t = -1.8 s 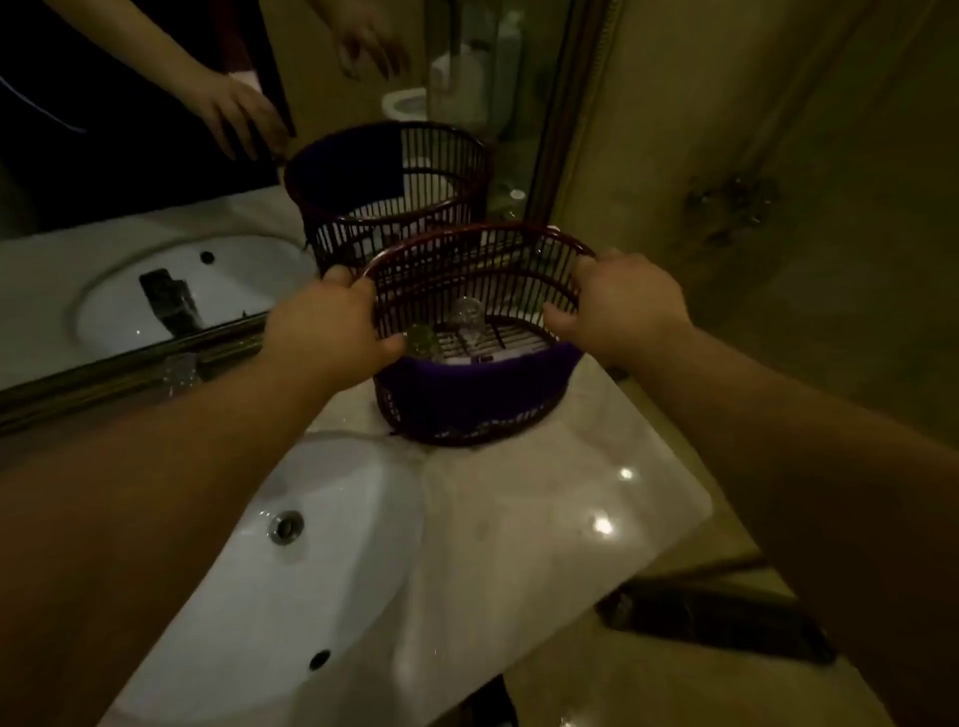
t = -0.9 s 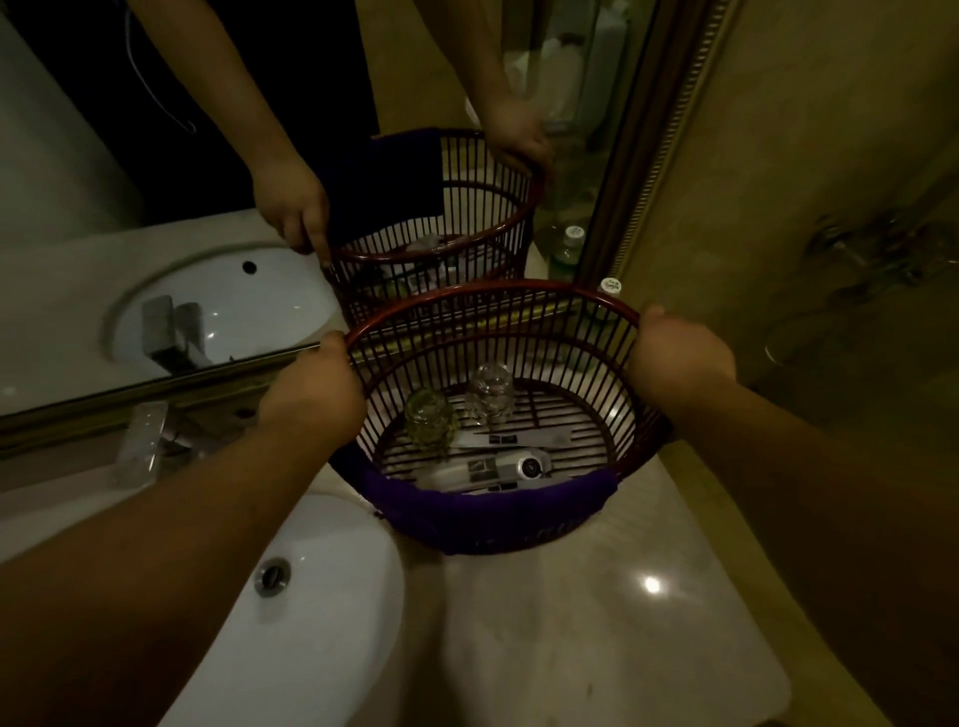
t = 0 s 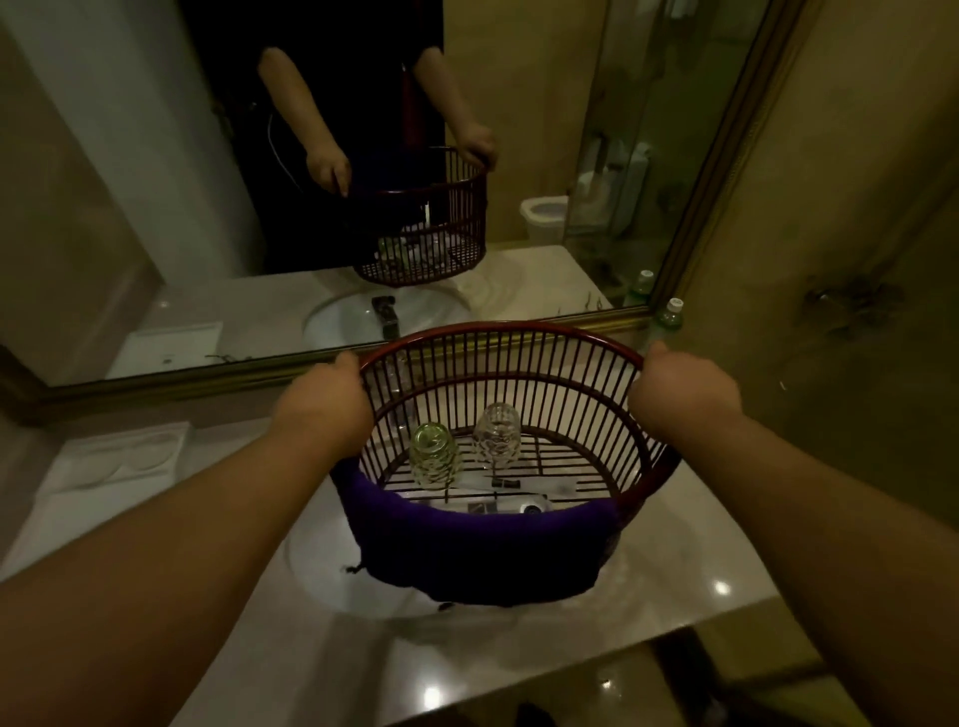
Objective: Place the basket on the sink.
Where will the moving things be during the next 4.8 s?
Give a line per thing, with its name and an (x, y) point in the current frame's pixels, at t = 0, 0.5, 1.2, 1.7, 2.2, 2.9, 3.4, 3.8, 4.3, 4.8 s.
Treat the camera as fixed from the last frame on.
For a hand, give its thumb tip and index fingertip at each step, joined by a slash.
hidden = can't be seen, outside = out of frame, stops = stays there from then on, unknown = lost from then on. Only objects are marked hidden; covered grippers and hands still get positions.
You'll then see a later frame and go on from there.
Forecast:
dark red plastic basket with purple cloth: (501, 459) (362, 533) (90, 678) outside outside outside outside outside outside outside
left hand: (349, 410)/(343, 370) (159, 510)/(158, 468) outside outside outside outside outside outside outside outside
right hand: (645, 382)/(652, 367) (497, 425)/(516, 415) (270, 539)/(297, 527) (154, 590)/(191, 568) (118, 582)/(140, 563) (148, 561)/(151, 564) (112, 563)/(141, 536) (28, 565)/(34, 506) (37, 541)/(48, 526) (41, 539)/(46, 527)

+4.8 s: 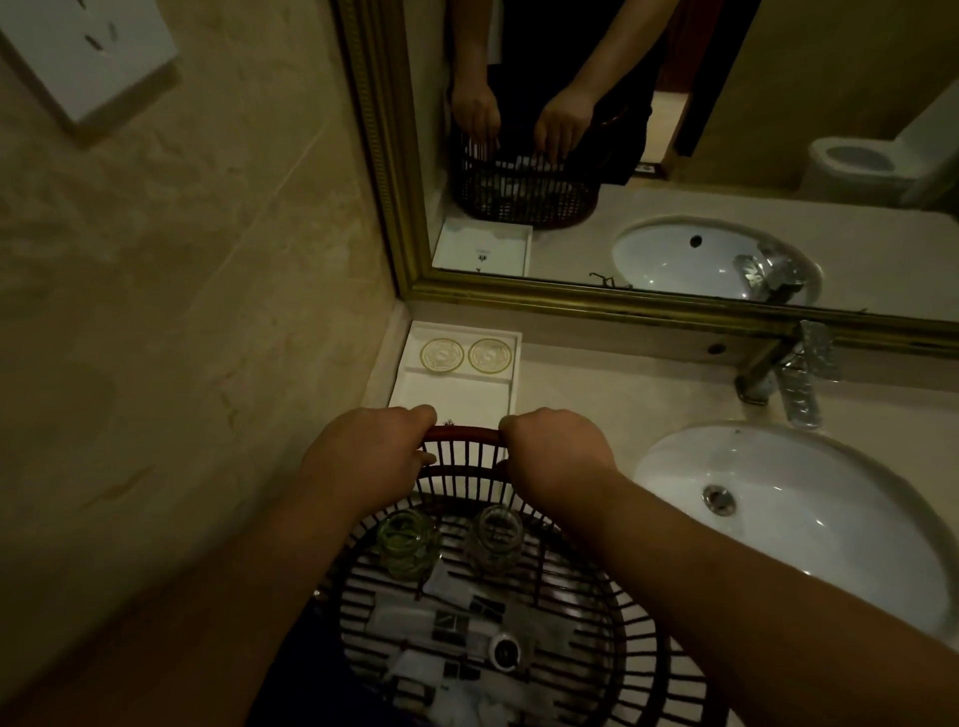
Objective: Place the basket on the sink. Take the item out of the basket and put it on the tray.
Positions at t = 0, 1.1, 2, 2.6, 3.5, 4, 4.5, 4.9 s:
dark red plastic basket with purple cloth: (487, 591) (483, 600) (519, 587) (492, 600) (496, 543) (462, 522) (489, 535) (508, 620)
green drinking glass: (406, 543) (406, 543) (436, 537) (465, 531) (434, 348) (430, 350) (426, 344) (431, 341)
left hand: (431, 450)/(419, 433) (427, 453)/(413, 437) (426, 453)/(413, 439) (428, 456)/(416, 438) (426, 458)/(417, 440) (410, 477)/(419, 448) (419, 461)/(422, 436) (430, 451)/(422, 430)
right hand: (506, 452)/(506, 439) (498, 459)/(509, 437) (407, 544)/(395, 517) (449, 580)/(445, 476) (428, 367)/(436, 316) (422, 355)/(430, 315) (422, 341)/(429, 310) (444, 422)/(476, 430)

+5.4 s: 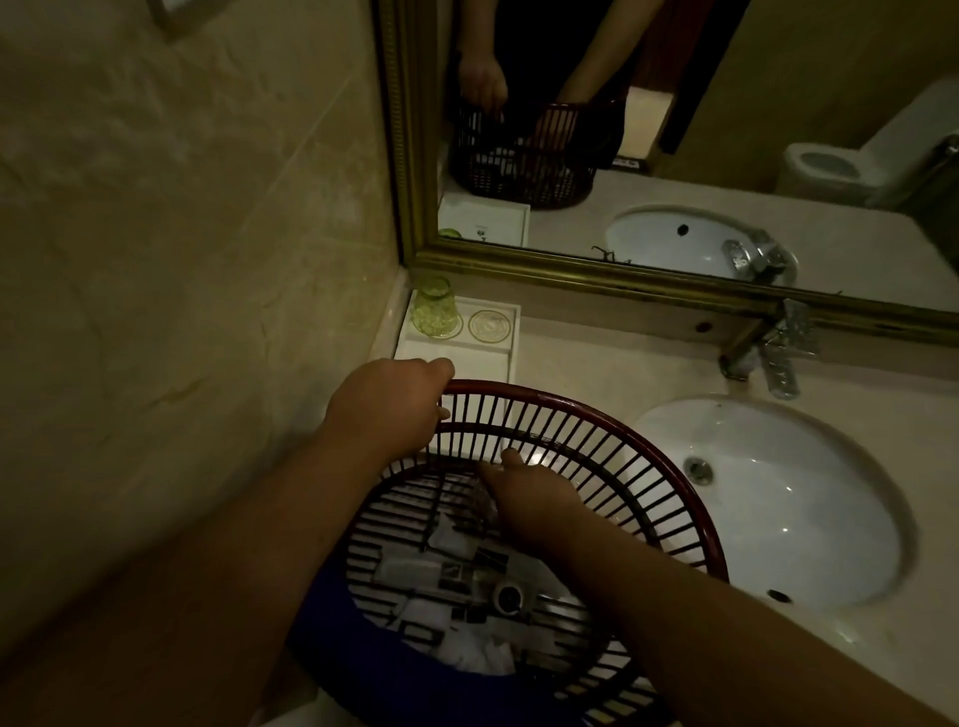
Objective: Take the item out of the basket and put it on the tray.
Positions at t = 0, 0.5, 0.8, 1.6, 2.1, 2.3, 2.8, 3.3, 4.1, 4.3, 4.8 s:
dark red plastic basket with purple cloth: (509, 561) (505, 552) (512, 546) (511, 485) (511, 473) (510, 475) (515, 485) (513, 562) (510, 560) (508, 557) (508, 550)
clear drinking glass: (482, 502) (471, 471) (482, 340) (476, 320) (473, 321) (475, 318) (482, 316) stops
slim white toiletry packet: (493, 561) (493, 561) (493, 561) (493, 561) (493, 561) (493, 561) (493, 561) (493, 561) (487, 541) (485, 525) (474, 363)
right hand: (481, 499)/(478, 461) (457, 490)/(461, 416) (462, 351)/(467, 276) (473, 332)/(474, 295) (470, 327)/(479, 289) (474, 326)/(479, 290) (483, 312)/(481, 280) (483, 377)/(500, 369) (490, 560)/(491, 543) (486, 530)/(475, 498) (466, 349)/(460, 329)

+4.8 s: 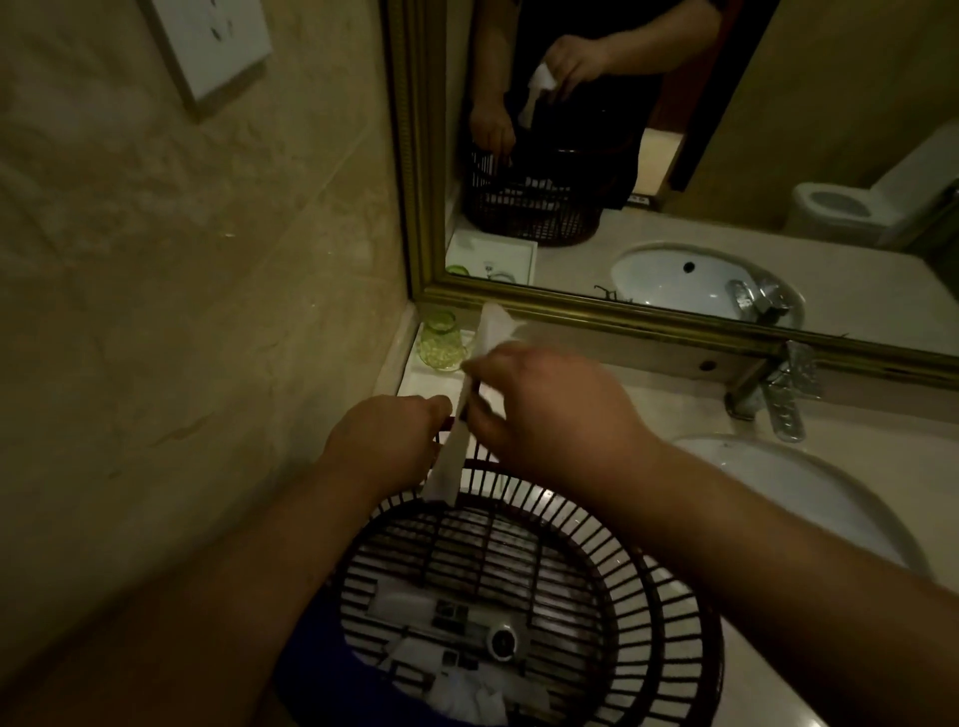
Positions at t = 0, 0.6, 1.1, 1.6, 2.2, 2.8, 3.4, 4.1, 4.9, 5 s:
dark red plastic basket with purple cloth: (502, 592) (506, 528) (473, 513) (509, 550) (512, 602) (503, 590) (498, 587) (507, 568) (501, 515) (503, 517)
slim white toiletry packet: (469, 405) (417, 374) (403, 410) (404, 399) stops
wide long white toiletry packet: (450, 616) (450, 616) (450, 616) (450, 616) (435, 612) (459, 559) (495, 545) (464, 309) (427, 402) (427, 402)
right hand: (460, 392)/(456, 372) (421, 362)/(429, 364) (398, 410)/(409, 403) (437, 342)/(436, 346) (451, 645)/(449, 610) (476, 583)/(456, 552) (524, 579)/(482, 528) (490, 341)/(473, 289) (433, 415)/(430, 415) (435, 411)/(431, 403)

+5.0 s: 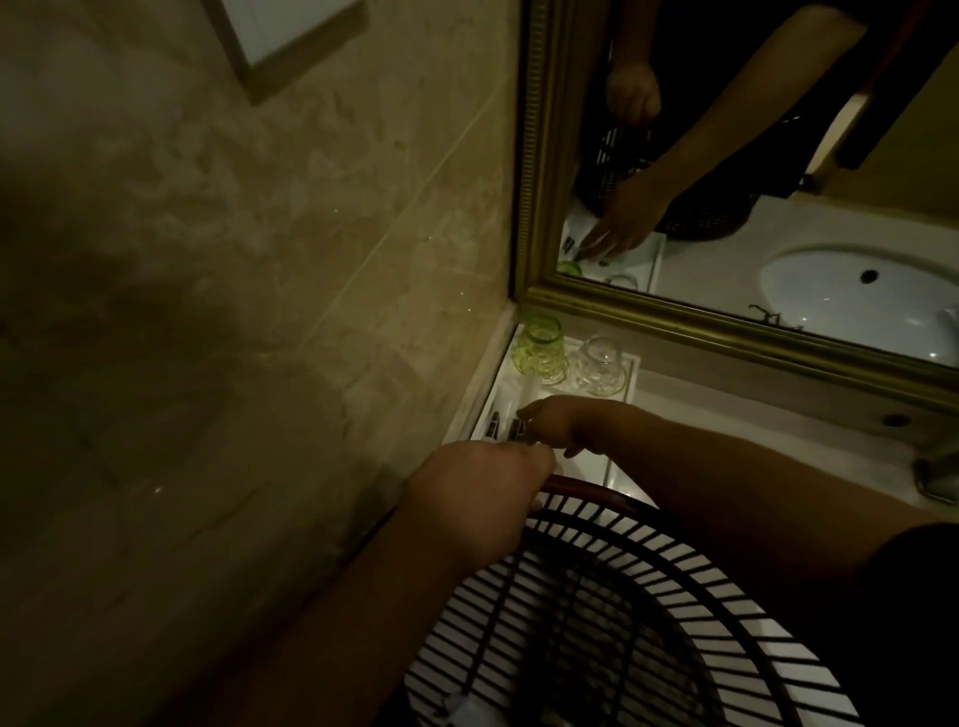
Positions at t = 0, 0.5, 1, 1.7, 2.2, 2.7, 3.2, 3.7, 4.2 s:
dark red plastic basket with purple cloth: (607, 615) (605, 703) (599, 719) (594, 704) (590, 697) (601, 689) (618, 635) (595, 609) (620, 662)
narrow white toiletry packet: outside outside outside (541, 618) (595, 580) (604, 430) (560, 398) (540, 431) (548, 431)
right hand: (527, 438)/(522, 423) (572, 499)/(566, 511) outside (559, 633)/(532, 588) (619, 611)/(580, 552) (640, 436)/(620, 372) (566, 388)/(559, 384) (543, 416)/(538, 418) (580, 416)/(564, 420)

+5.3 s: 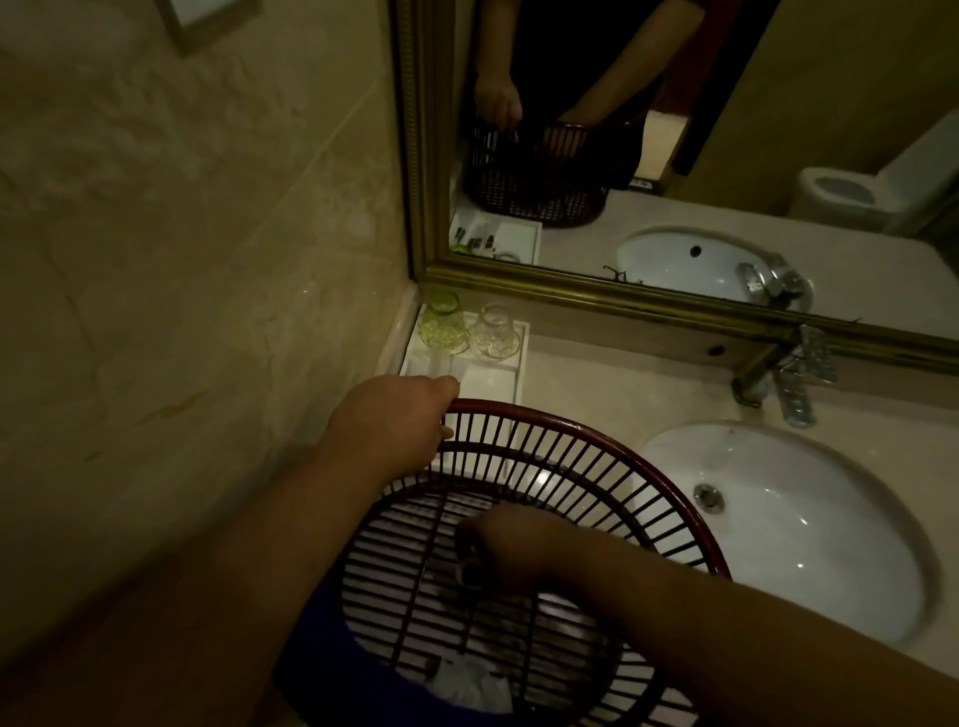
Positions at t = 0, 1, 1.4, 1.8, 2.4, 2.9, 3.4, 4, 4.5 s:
dark red plastic basket with purple cloth: (506, 573) (524, 535) (516, 505) (522, 500) (526, 502) (538, 520) (491, 582) (502, 579) (504, 566)
small round dark-topped container: (470, 571) (497, 360) (485, 383) (494, 378) (493, 385) (502, 381) (514, 376) stops
small white sachet: (470, 684) (470, 684) (470, 684) (470, 684) (470, 684) (470, 684) (470, 684) (475, 683) (491, 493)
left hand: (448, 422)/(440, 400) (444, 430)/(442, 404) (440, 425)/(439, 405) (443, 435)/(441, 409) (445, 442)/(443, 408) (448, 427)/(444, 409) (449, 428)/(441, 405) (456, 428)/(440, 408) (457, 429)/(458, 400)
right hand: (465, 574)/(462, 553) (503, 363)/(492, 360) (503, 392)/(487, 389) (502, 386)/(497, 384) (501, 409)/(489, 385) (498, 383)/(483, 370) (483, 494)/(489, 494) (487, 673)/(488, 661) (493, 446)/(486, 455)

